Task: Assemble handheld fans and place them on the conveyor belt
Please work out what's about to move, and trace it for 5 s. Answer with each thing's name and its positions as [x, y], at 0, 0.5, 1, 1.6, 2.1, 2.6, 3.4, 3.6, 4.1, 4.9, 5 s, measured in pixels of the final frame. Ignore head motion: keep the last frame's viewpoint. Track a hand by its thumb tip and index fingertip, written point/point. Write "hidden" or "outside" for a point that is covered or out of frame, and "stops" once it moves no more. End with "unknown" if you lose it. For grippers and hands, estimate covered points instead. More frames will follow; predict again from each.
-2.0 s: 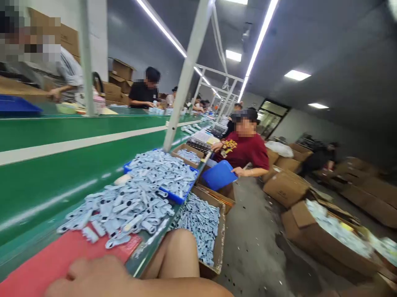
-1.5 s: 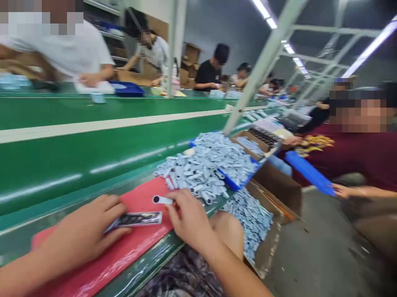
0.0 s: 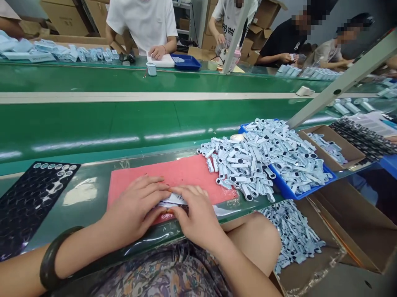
light blue handheld fan: [169, 201] [169, 199] [172, 165] [186, 113] stops
light blue handheld fan: hidden outside hidden hidden hidden hidden [151, 182] [151, 181] [162, 190] [164, 200] [164, 200]
small blue fan cover with black button: hidden hidden [226, 181] [217, 175] [211, 181] [205, 187] [165, 183] [166, 183] [165, 191] [167, 201] [167, 201]
left hand: [164, 203]/[172, 195] [165, 205]/[173, 196] [161, 151]/[164, 152] [133, 108]/[148, 105] unknown
right hand: [174, 206]/[170, 190] [173, 207]/[171, 189] [225, 187]/[224, 181] [218, 182]/[215, 177] [200, 187]/[195, 179] [207, 188]/[204, 184] [173, 181]/[171, 184] [173, 183]/[173, 185] [172, 193]/[169, 184] [168, 206]/[165, 187] [168, 206]/[165, 187]

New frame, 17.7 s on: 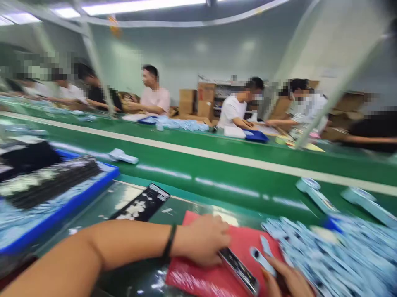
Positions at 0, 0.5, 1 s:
light blue handheld fan: [234, 266] [209, 244] [219, 258]
small blue fan cover with black button: hidden [231, 249] [234, 258]
left hand: [224, 265]/[220, 249] [230, 253]/[234, 249] [230, 253]/[231, 255]

